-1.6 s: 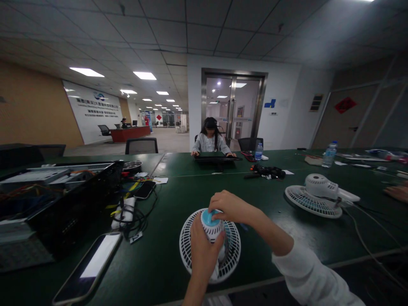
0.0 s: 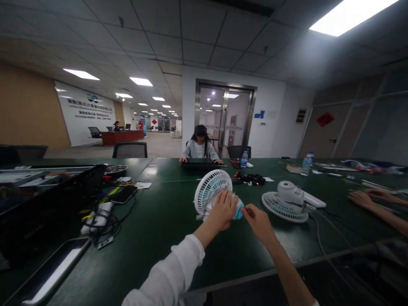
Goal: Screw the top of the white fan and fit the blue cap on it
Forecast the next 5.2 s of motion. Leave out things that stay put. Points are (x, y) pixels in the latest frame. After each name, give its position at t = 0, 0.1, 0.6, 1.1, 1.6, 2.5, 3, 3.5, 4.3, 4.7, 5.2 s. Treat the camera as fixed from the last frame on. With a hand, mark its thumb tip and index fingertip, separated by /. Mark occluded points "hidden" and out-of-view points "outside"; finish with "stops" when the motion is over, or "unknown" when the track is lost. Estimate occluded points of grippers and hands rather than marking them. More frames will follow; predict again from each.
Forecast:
white desk fan: (214, 196) (221, 195) (234, 192) (239, 193) (236, 186) (165, 243) (167, 241) (172, 238) (172, 239) (172, 238) (176, 231)
round blue cap: (239, 211) (245, 209) (253, 212) (256, 214) (251, 212) (238, 225) (229, 229) stops
small screwdriver: (211, 223) (211, 223) (211, 223) (211, 223) (211, 223) (211, 223) (211, 223) (211, 223) (207, 220) (206, 218) (213, 201)
left hand: (228, 216)/(237, 197) (233, 214)/(245, 198) (244, 214)/(256, 207) (254, 209)/(257, 210) (249, 203)/(255, 204) (167, 234)/(155, 218) (174, 232)/(160, 216) (179, 231)/(165, 214) (179, 230)/(168, 213) (180, 231)/(166, 213) (184, 224)/(171, 208)
right hand: (241, 209)/(244, 215) (246, 211)/(251, 217) (252, 214)/(258, 222) (253, 217)/(251, 220) (253, 219)/(252, 220) (240, 227)/(242, 232) (252, 223)/(245, 216) (245, 218)/(241, 220) (173, 220)/(169, 224) (208, 219)/(207, 218) (215, 205)/(217, 205)

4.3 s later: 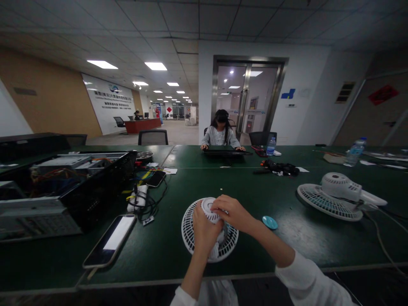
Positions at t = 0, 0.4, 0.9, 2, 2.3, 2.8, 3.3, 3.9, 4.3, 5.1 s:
white desk fan: (211, 226) (211, 225) (213, 218) stops
small screwdriver: (242, 209) (240, 208) (249, 192) (223, 187) (220, 188) stops
right hand: (214, 209)/(210, 213) (243, 209)/(241, 208) (252, 196)/(254, 196) (221, 185)/(224, 176) (222, 183)/(217, 172) (221, 185)/(215, 174) (222, 183)/(217, 173) (219, 184)/(213, 173) (220, 182)/(214, 171) (223, 184)/(212, 173)

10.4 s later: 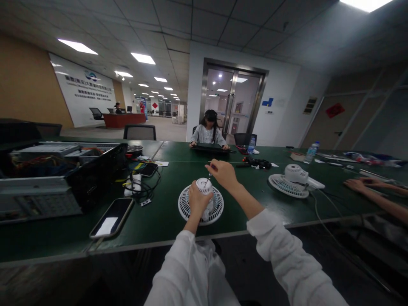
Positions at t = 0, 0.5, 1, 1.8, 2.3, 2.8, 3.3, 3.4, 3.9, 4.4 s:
round blue cap: (247, 200) (247, 200) (247, 200) (247, 200) (247, 200) hidden hidden hidden (246, 201) (226, 178)
small screwdriver: (209, 177) (206, 180) (204, 176) (207, 174) (209, 167) (212, 167) (220, 184) stops
right hand: (207, 166)/(210, 168) (203, 169)/(201, 165) (202, 168)/(199, 159) (208, 169)/(205, 163) (203, 168)/(205, 165) (208, 164)/(209, 161) (221, 175)/(222, 171) (228, 171)/(228, 169) (246, 197)/(245, 199) (228, 180)/(225, 180)

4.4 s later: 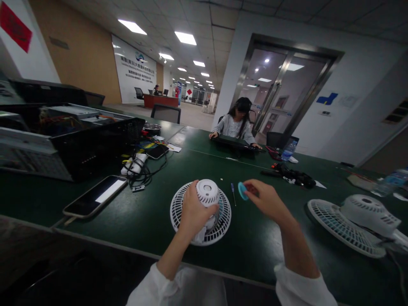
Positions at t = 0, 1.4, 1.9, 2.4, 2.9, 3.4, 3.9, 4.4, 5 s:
round blue cap: (243, 191) (206, 186) stops
right hand: (246, 194)/(242, 191) (211, 185)/(202, 188) (211, 186)/(202, 189) (206, 187)/(203, 188) (204, 186)/(205, 185) (205, 183)/(208, 174) (207, 178)/(207, 174) (215, 189)/(202, 189) (208, 188)/(205, 186)

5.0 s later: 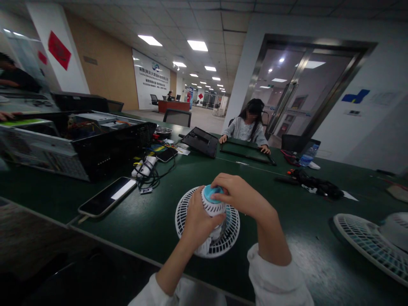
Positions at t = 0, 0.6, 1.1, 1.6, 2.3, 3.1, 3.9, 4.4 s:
right hand: (214, 195)/(211, 192) (214, 184)/(212, 184) (217, 198)/(209, 196) (209, 190)/(211, 181) (223, 193)/(210, 194) (219, 198)/(208, 194) (217, 183)/(214, 184) (216, 197)/(209, 194)

